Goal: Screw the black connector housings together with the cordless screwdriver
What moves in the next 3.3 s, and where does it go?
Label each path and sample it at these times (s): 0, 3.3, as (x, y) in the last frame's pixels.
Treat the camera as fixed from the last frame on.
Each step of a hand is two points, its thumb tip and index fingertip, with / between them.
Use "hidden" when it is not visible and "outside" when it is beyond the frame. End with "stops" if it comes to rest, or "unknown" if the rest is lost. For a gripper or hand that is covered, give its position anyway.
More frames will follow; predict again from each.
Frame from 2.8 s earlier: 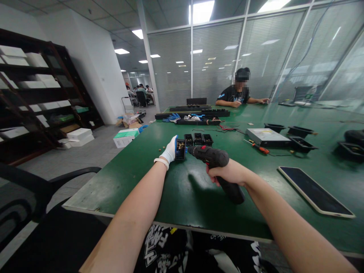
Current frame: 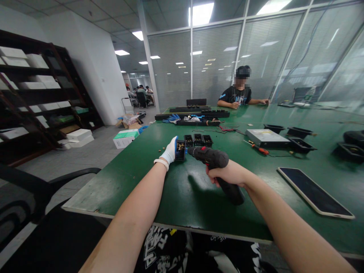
right hand: (211, 178)/(211, 176) (209, 167)/(209, 163)

